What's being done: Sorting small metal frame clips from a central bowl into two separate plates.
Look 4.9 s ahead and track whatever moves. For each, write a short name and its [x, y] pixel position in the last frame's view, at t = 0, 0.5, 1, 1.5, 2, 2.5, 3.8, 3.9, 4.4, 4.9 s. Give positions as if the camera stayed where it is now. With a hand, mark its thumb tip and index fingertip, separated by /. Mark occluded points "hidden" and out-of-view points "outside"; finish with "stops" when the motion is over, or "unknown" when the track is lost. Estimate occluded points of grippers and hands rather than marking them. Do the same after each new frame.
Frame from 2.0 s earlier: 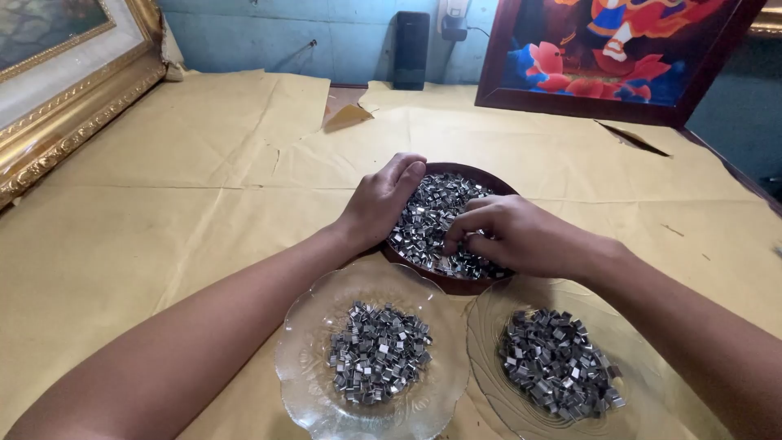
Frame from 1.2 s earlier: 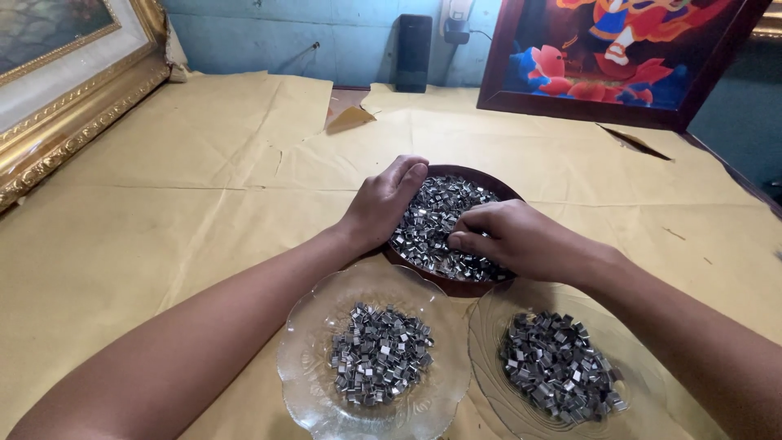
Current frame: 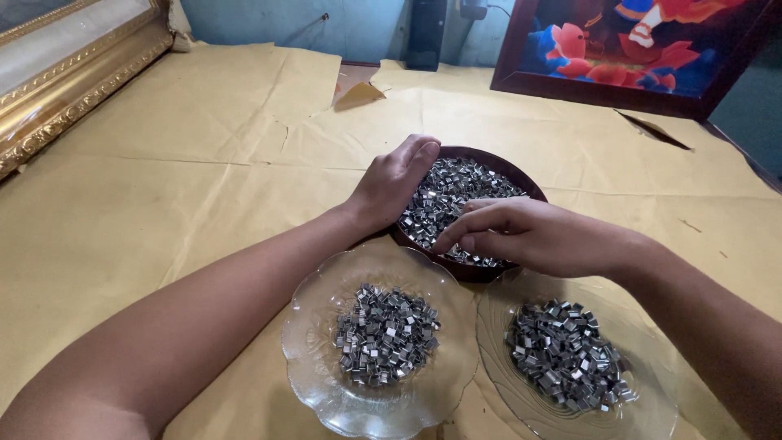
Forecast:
right hand: [460, 239]/[447, 256] [498, 274]/[479, 274] [464, 245]/[473, 242] [488, 243]/[461, 221] [478, 254]/[458, 228] [483, 260]/[475, 247] [474, 250]/[476, 241] [474, 251]/[474, 241] [476, 257]/[464, 240] [479, 261]/[469, 245]

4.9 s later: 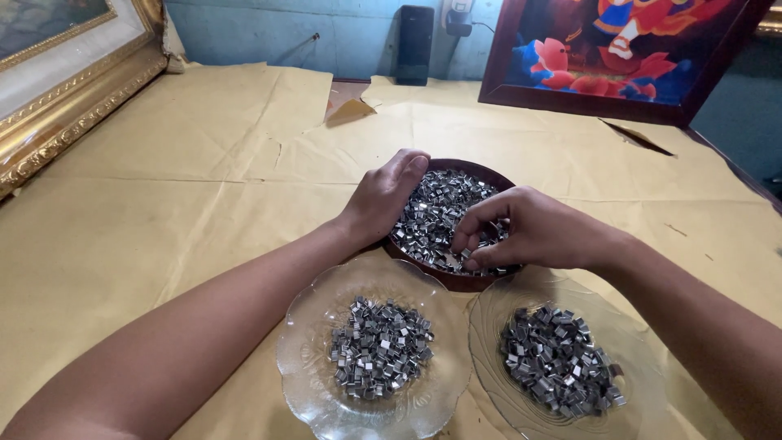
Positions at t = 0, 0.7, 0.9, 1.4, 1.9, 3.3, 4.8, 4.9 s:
right hand: [468, 271]/[458, 256] [459, 266]/[464, 258] [457, 246]/[458, 237] [473, 216]/[441, 200] [480, 212]/[472, 206] [452, 280]/[426, 245] [466, 243]/[461, 236] [466, 240]/[463, 232]

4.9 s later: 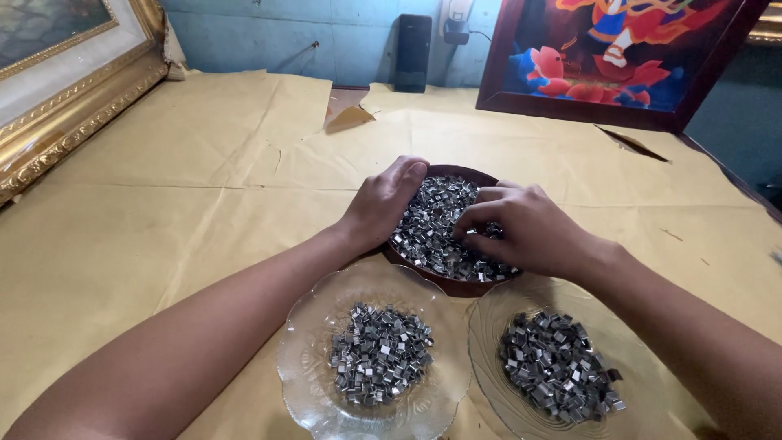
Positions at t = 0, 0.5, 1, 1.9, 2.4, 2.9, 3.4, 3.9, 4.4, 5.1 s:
scalloped clear glass plate: [374, 357] [374, 357] [374, 357] [374, 357] [374, 357] [374, 357] [338, 383] [337, 388] [378, 354] [378, 354]
left hand: [423, 161]/[430, 165] [426, 161]/[430, 165] [425, 161]/[431, 166] [424, 162]/[431, 167] [424, 163]/[431, 167] [424, 164]/[431, 167] [402, 152]/[420, 158] [398, 152]/[418, 160] [399, 149]/[419, 157] [420, 167]/[423, 159]
right hand: [466, 244]/[463, 237] [467, 254]/[464, 244] [467, 250]/[458, 242] [457, 247]/[457, 236] [429, 284]/[418, 279] [459, 280]/[457, 277] [430, 324]/[415, 310] [410, 320]/[385, 324] [471, 239]/[427, 255] [461, 255]/[456, 246]

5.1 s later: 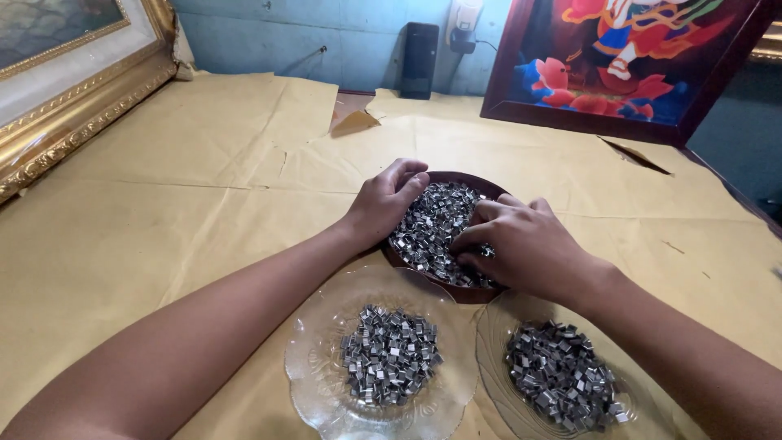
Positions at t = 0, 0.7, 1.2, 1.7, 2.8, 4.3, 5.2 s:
right hand: [466, 262]/[461, 253] [464, 268]/[460, 262] [466, 264]/[468, 253] [447, 253]/[450, 262] [490, 268]/[473, 252] [473, 260]/[465, 245] [483, 249]/[482, 242]

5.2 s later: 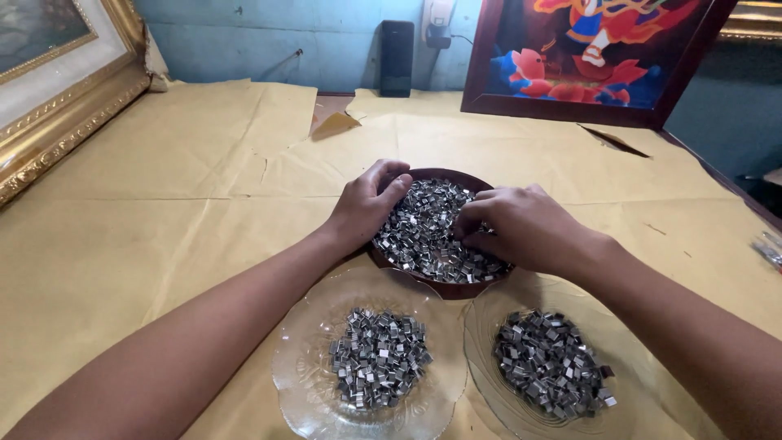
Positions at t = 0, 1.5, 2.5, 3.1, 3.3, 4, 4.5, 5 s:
right hand: [466, 243]/[465, 237] [474, 260]/[466, 252] [447, 256]/[441, 247] [448, 257]/[439, 248] [444, 255]/[439, 246] [443, 258]/[439, 249] [467, 253]/[485, 264] [446, 264]/[446, 258]

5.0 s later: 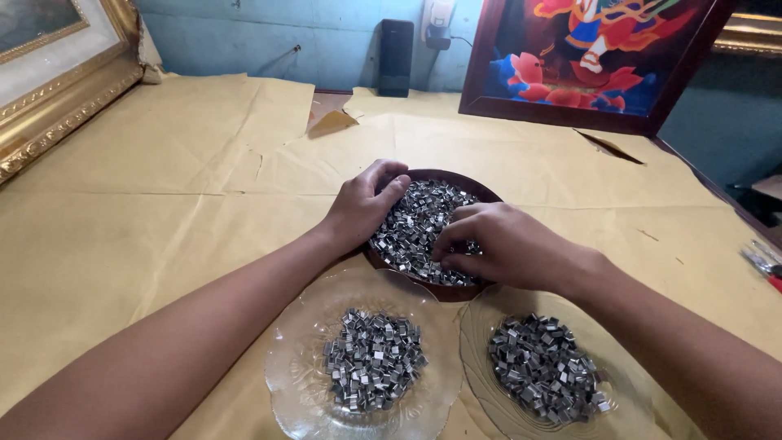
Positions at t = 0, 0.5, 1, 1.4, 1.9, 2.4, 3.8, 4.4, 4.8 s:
small metal frame clip: hidden hidden hidden hidden hidden [442, 250] [436, 255] [505, 311] [529, 328]
right hand: [441, 264]/[442, 259] [441, 268]/[443, 256] [445, 251]/[449, 249] [440, 249]/[444, 244] [438, 254]/[448, 249] [443, 258]/[447, 254] [434, 257]/[446, 257] [516, 318]/[509, 315] [568, 316]/[530, 332]

